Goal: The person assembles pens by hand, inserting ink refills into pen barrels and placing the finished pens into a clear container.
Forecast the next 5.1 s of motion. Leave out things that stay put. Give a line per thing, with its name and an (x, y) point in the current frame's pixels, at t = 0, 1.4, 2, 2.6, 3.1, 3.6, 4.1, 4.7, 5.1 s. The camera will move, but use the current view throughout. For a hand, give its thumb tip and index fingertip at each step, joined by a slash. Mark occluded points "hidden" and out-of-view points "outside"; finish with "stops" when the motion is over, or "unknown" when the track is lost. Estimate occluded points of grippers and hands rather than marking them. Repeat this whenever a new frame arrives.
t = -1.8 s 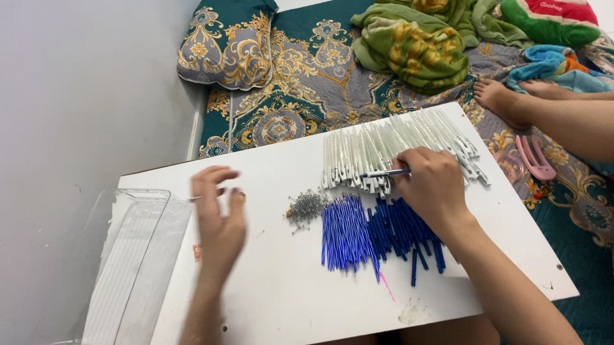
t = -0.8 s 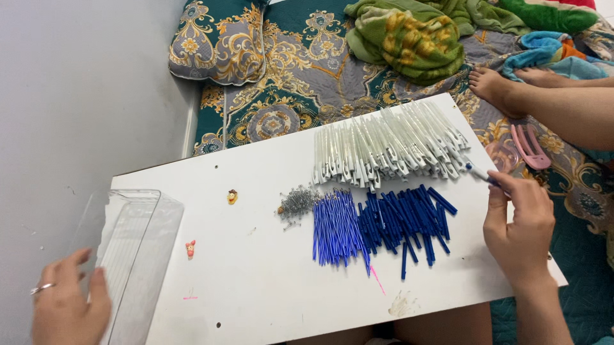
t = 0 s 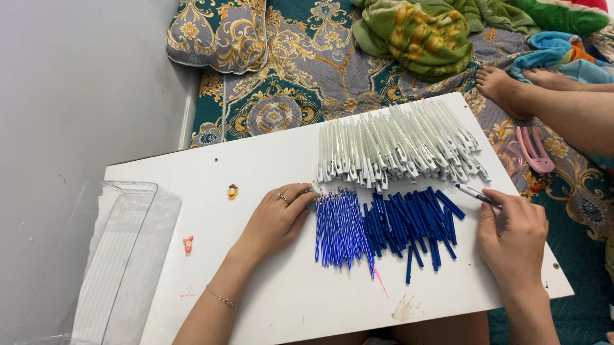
assembled blue and white pen: (491, 202) (495, 217) stops
clear pen barrel with white clip: hidden hidden hidden hidden hidden hidden hidden (382, 117) (385, 131)
thin blue ink refill: hidden hidden hidden (327, 207) (333, 208) (340, 236) (349, 231) (327, 222) (342, 210)
left hand: (307, 210)/(315, 194) (297, 202)/(302, 204) (307, 186)/(308, 178) (308, 189)/(309, 180) (320, 203)/(325, 192) (332, 215)/(332, 216) (341, 242)/(335, 241) (336, 224)/(336, 227) (338, 222)/(337, 227)
right hand: (485, 208)/(485, 193) (411, 213)/(410, 205) (351, 206)/(363, 216) (335, 214)/(334, 213) (337, 212)/(337, 205) (361, 185)/(359, 186) (382, 168)/(390, 164) (409, 144)/(410, 145) (370, 180)/(365, 159)

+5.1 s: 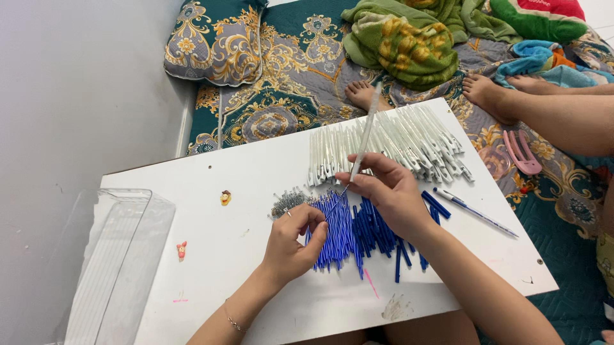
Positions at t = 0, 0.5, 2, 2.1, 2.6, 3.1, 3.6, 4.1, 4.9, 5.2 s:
clear pen barrel with white clip: (366, 132) (378, 147) (300, 229) (299, 228) (299, 225) (297, 222) (294, 222) (242, 207) (133, 226) (135, 227)
dark blue pen plunger: hidden hidden hidden (374, 202) (358, 210) (346, 211) (330, 212) hidden hidden hidden
left hand: (325, 220)/(324, 225) (325, 221)/(325, 226) (324, 228)/(323, 227) (324, 228)/(324, 225) (321, 219)/(327, 217) (320, 215)/(324, 210) (325, 219)/(323, 209) (281, 190)/(285, 186) (125, 211)/(123, 188) (290, 206)/(301, 200)
right hand: (354, 179)/(349, 160) (351, 184)/(347, 168) (377, 202)/(383, 198) (375, 201)/(379, 199) (358, 210)/(357, 195) (347, 211)/(348, 202) (334, 211)/(329, 201) (334, 204)/(329, 188) (332, 212)/(337, 209) (323, 227)/(333, 224)

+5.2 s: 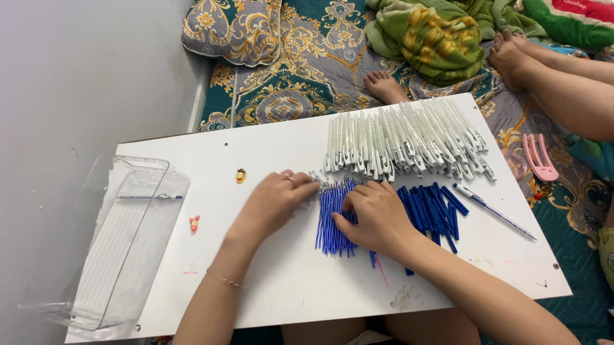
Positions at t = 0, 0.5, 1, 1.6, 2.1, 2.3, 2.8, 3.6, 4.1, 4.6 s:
clear pen barrel with white clip: hidden hidden hidden hidden hidden hidden (398, 121) (385, 146) (350, 186) (308, 212)
thin blue ink refill: hidden (345, 204) (340, 209) (329, 192) (333, 194) (335, 196) (343, 201) (348, 205) (339, 219) hidden
left hand: (304, 191)/(317, 186) (308, 177)/(313, 176) (305, 171)/(315, 174) (333, 197)/(339, 197) (334, 196)/(339, 204) (338, 200)/(340, 208) (345, 207)/(347, 211) (347, 209)/(353, 214) (335, 203)/(340, 179) (325, 216)/(324, 206)
right hand: (337, 215)/(347, 213) (341, 200)/(344, 206) (338, 206)/(338, 210) (339, 205)/(337, 205) (394, 158)/(404, 154) (399, 156)/(406, 155) (396, 152)/(380, 143) (370, 173)/(357, 161) (348, 192)/(342, 185) (400, 189)/(399, 191)

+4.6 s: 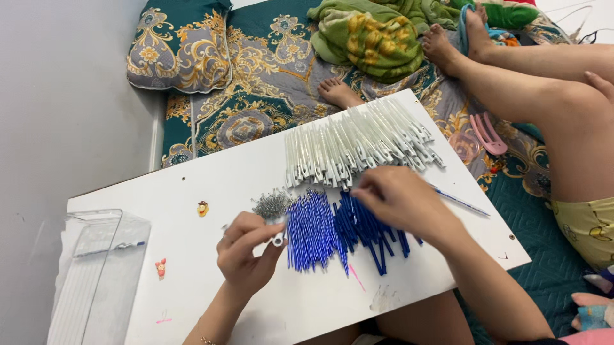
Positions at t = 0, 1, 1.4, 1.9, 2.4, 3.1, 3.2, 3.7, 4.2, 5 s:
clear pen barrel with white clip: (264, 237) (270, 227) (270, 226) (271, 229) (270, 231) (278, 233) (277, 234) (260, 228) (205, 213) (95, 289)
dark blue pen plunger: hidden (312, 214) (311, 214) (304, 219) (301, 223) hidden hidden hidden hidden hidden
left hand: (282, 236)/(278, 227) (295, 224)/(282, 220) (296, 222)/(287, 218) (297, 224)/(288, 219) (299, 226)/(291, 221) (304, 231)/(298, 224) (304, 231)/(299, 223) (289, 226)/(289, 222) (253, 202)/(256, 205) (188, 200)/(202, 189)
right hand: (354, 193)/(355, 195) (330, 202)/(319, 204) (332, 202)/(321, 204) (323, 208)/(311, 215) (314, 216)/(300, 218) (315, 221)/(303, 218) (315, 221)/(302, 220) (308, 224)/(299, 220) (311, 218)/(306, 216) (314, 220)/(326, 220)

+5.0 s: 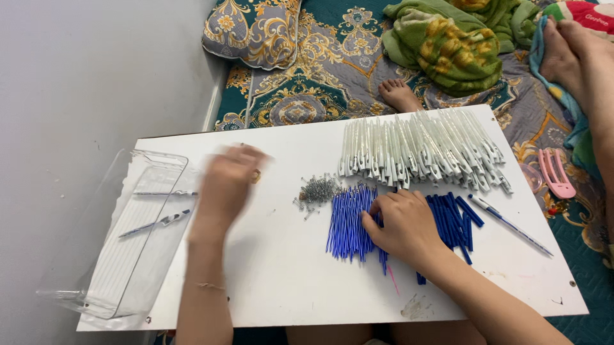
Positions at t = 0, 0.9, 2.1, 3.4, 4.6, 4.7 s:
clear pen barrel with white clip: hidden hidden hidden (361, 214) (335, 207) (338, 207)
thin blue ink refill: hidden (360, 203) hidden (323, 177) hidden hidden
left hand: (251, 164)/(266, 156) (319, 185)/(321, 185) (336, 191)/(341, 189) (340, 193)/(343, 188) (346, 221)/(339, 206) (349, 221)/(343, 208)
right hand: (365, 213)/(376, 216) (362, 206)/(358, 201) (386, 174)/(388, 172) (356, 216)/(356, 206) (429, 212)/(441, 221) (433, 210)/(442, 224)

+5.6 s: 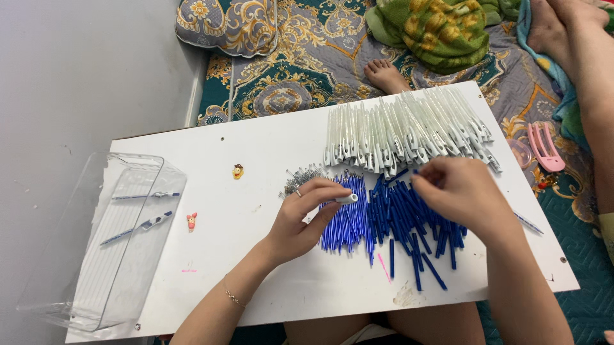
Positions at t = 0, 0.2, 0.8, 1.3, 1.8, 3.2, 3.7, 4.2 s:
clear pen barrel with white clip: (328, 198) (332, 200) (329, 203) (328, 206) (328, 207) (331, 218) (77, 216) (137, 209)
dark blue pen plunger: (417, 174) (413, 167) (371, 196) (362, 200) (364, 202) hidden hidden hidden
left hand: (337, 206)/(349, 193) (339, 204)/(353, 193) (339, 205)/(354, 195) (339, 204)/(353, 195) (344, 208)/(349, 200) (344, 220)/(350, 207) (87, 226)/(98, 204) (135, 224)/(144, 206)
right hand: (415, 180)/(418, 183) (418, 165)/(414, 159) (394, 194)/(386, 195) (378, 200)/(367, 198) (369, 202)/(355, 191) (368, 216)/(349, 195) (438, 293)/(440, 286) (434, 278)/(438, 276)

